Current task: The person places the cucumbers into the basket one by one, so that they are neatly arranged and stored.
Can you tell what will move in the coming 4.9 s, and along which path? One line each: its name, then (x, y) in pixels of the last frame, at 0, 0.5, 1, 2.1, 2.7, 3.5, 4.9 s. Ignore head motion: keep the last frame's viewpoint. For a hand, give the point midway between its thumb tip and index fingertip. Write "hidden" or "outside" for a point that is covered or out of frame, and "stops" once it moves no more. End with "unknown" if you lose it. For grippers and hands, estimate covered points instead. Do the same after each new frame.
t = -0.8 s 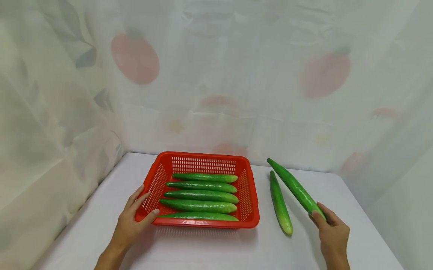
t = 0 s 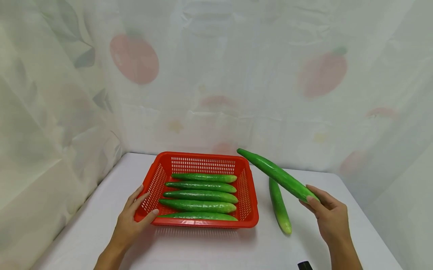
thick green cucumber: (279, 175) (256, 170) (232, 171) (203, 191) (200, 193) stops
right hand: (304, 192) (283, 184) (259, 181) (222, 188) (219, 190) (233, 183) (282, 190)

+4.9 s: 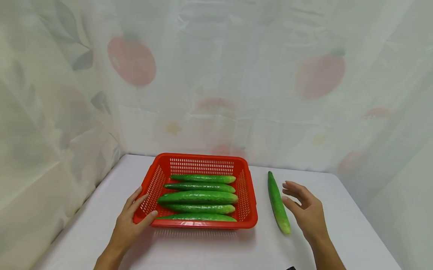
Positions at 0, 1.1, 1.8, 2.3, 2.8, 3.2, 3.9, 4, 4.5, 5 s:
green cucumber with pale end: (277, 202) (277, 202) (277, 203) (279, 201) (285, 198) (285, 192) (281, 180) (278, 179) (262, 172) (242, 169)
right hand: (280, 191) (281, 207) (275, 215) (284, 215) (293, 211) (295, 207) (296, 195) (294, 193) (281, 185) (263, 178)

